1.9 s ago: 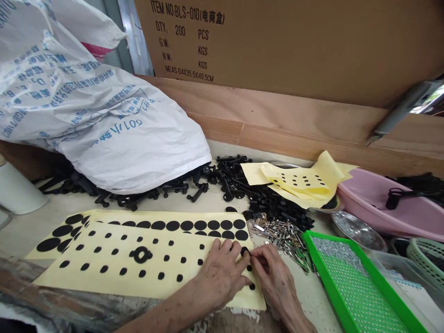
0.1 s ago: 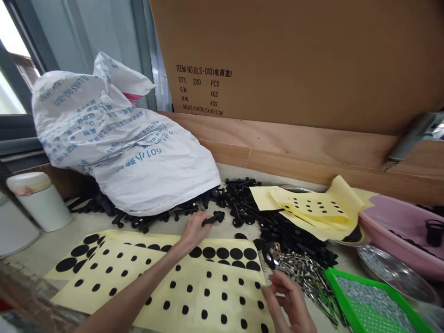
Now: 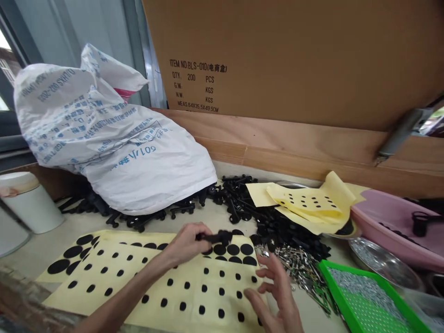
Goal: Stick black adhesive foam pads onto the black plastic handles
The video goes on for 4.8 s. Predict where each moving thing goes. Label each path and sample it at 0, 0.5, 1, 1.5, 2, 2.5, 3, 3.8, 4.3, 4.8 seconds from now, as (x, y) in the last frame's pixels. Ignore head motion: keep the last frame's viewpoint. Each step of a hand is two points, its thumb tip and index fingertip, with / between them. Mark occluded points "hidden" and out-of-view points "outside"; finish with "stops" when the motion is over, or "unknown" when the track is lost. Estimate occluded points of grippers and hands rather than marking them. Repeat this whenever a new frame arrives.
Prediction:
yellow backing sheet with small black dots: (163, 282) (163, 282) (163, 282) (163, 282) (163, 282) (163, 282) (163, 282) (163, 282) (163, 282) (172, 289)
black plastic handle: (215, 238) (199, 275) (194, 275) (193, 274) (192, 274) (190, 273) (189, 275) (189, 279) (169, 289) hidden
black foam ring pad: (266, 253) (226, 246) (204, 288) (202, 287) (201, 287) (200, 286) (199, 287) (195, 297) (175, 306) hidden
left hand: (211, 242)/(215, 244) (197, 272)/(203, 264) (193, 266)/(198, 271) (191, 267)/(196, 272) (191, 267)/(197, 272) (194, 273)/(196, 266) (196, 280)/(195, 268) (196, 282)/(196, 272) (167, 292)/(164, 272) (114, 308)/(110, 279)
right hand: (250, 283)/(265, 255) (210, 290)/(230, 259) (210, 285)/(213, 306) (209, 286)/(211, 304) (208, 285)/(210, 306) (206, 286)/(208, 305) (211, 286)/(208, 305) (205, 278)/(206, 293) (190, 328)/(189, 293) (239, 286)/(239, 274)

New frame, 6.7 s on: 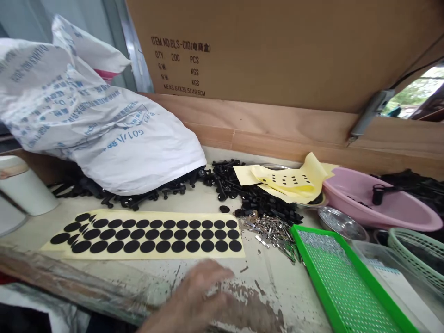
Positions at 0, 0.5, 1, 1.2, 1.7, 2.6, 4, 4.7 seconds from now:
black plastic handle: hidden hidden hidden hidden hidden hidden (153, 212) (162, 239)
black foam ring pad: (101, 223) (101, 223) (101, 223) (101, 223) (101, 223) (88, 249) hidden (181, 198)
left hand: (227, 297)/(239, 283) (231, 285)/(228, 251) (111, 269)/(118, 254) (106, 265)/(116, 257) (114, 267)/(119, 249) (90, 250)/(104, 244) (145, 213)/(152, 211) (169, 231)/(178, 229)

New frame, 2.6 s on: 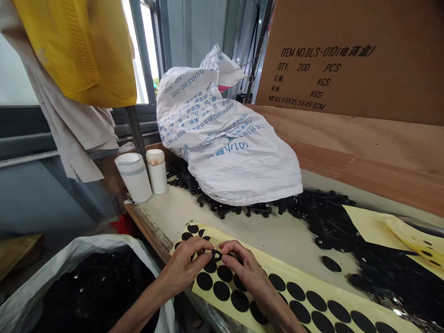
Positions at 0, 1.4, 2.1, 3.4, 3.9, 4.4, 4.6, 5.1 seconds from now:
black plastic handle: hidden (251, 230) (280, 278) (280, 272) (277, 272) stops
black foam ring pad: (216, 255) hidden (332, 247) (302, 290) (298, 289) (295, 286) (294, 286) (292, 284)
left hand: (208, 251)/(215, 248) (244, 228)/(249, 228) (294, 276)/(292, 271) (282, 266)/(285, 267) (282, 267)/(283, 268) (281, 266)/(284, 270) (281, 266)/(283, 268) (278, 265)/(282, 266)

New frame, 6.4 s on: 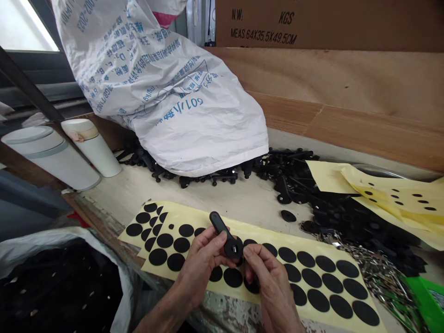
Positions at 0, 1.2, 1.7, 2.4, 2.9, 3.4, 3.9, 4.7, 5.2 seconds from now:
black plastic handle: (226, 236) (225, 235) (225, 235) (225, 235) (225, 235) (224, 236) (223, 236) (212, 240) (189, 255)
black foam ring pad: (234, 249) (234, 248) (234, 247) (235, 248) (234, 247) (234, 248) (235, 250) (221, 256) (194, 274)
left hand: (226, 232)/(233, 231) (227, 231)/(233, 230) (227, 231)/(233, 231) (226, 230)/(233, 230) (227, 231)/(233, 230) (230, 236)/(232, 230) (232, 241)/(230, 232) (219, 243)/(224, 239) (194, 254)/(196, 247)
right hand: (245, 246)/(242, 261) (245, 245)/(242, 259) (245, 245)/(242, 259) (247, 245)/(244, 259) (245, 245)/(242, 259) (243, 246)/(242, 259) (250, 258)/(242, 248) (238, 246)/(227, 247) (198, 291)/(202, 259)

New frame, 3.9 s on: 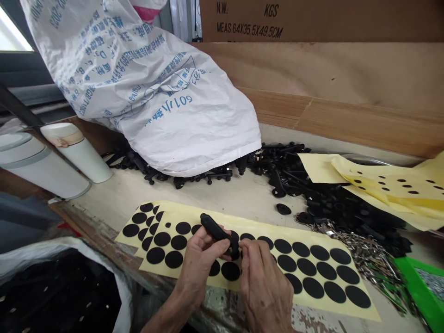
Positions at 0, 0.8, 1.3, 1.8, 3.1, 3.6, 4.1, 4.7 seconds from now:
black plastic handle: (219, 234) (209, 239) (185, 257) hidden hidden hidden hidden hidden
black plastic handle: hidden hidden hidden hidden hidden hidden (186, 200) (226, 229)
black plastic handle: hidden hidden hidden hidden hidden hidden (201, 193) (235, 202)
black foam ring pad: (232, 247) (218, 254) (192, 276) hidden hidden hidden hidden hidden
black foam ring pad: (183, 228) (183, 228) (183, 228) (183, 228) (174, 237) (207, 233) (234, 210) (259, 186)
left hand: (229, 239)/(226, 230) (215, 242)/(220, 238) (191, 256)/(193, 248) unknown
right hand: (247, 253)/(240, 244) (234, 243)/(224, 245) (197, 292)/(199, 260) (206, 234)/(201, 235) (188, 233)/(182, 234) (218, 234)/(220, 244) (242, 220)/(243, 219) (240, 216)/(256, 195)

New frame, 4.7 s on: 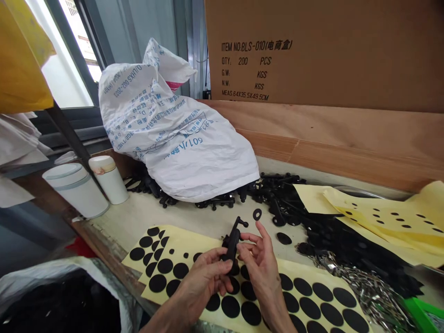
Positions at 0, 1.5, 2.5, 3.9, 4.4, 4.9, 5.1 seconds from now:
black plastic handle: (230, 253) (216, 240) (214, 241) (208, 251) (170, 268) hidden hidden
black foam ring pad: (257, 214) (222, 252) (220, 252) (213, 266) (172, 286) hidden hidden
left hand: (233, 259)/(232, 253) (215, 239)/(216, 237) (214, 239)/(215, 239) (215, 250)/(213, 248) (179, 264)/(177, 262) (55, 305)/(64, 288) (153, 283)/(162, 275)
right hand: (242, 240)/(256, 222) (231, 252)/(231, 264) (230, 252)/(230, 263) (219, 252)/(220, 263) (179, 290)/(178, 277) (193, 264)/(191, 262) (182, 267)/(179, 265)

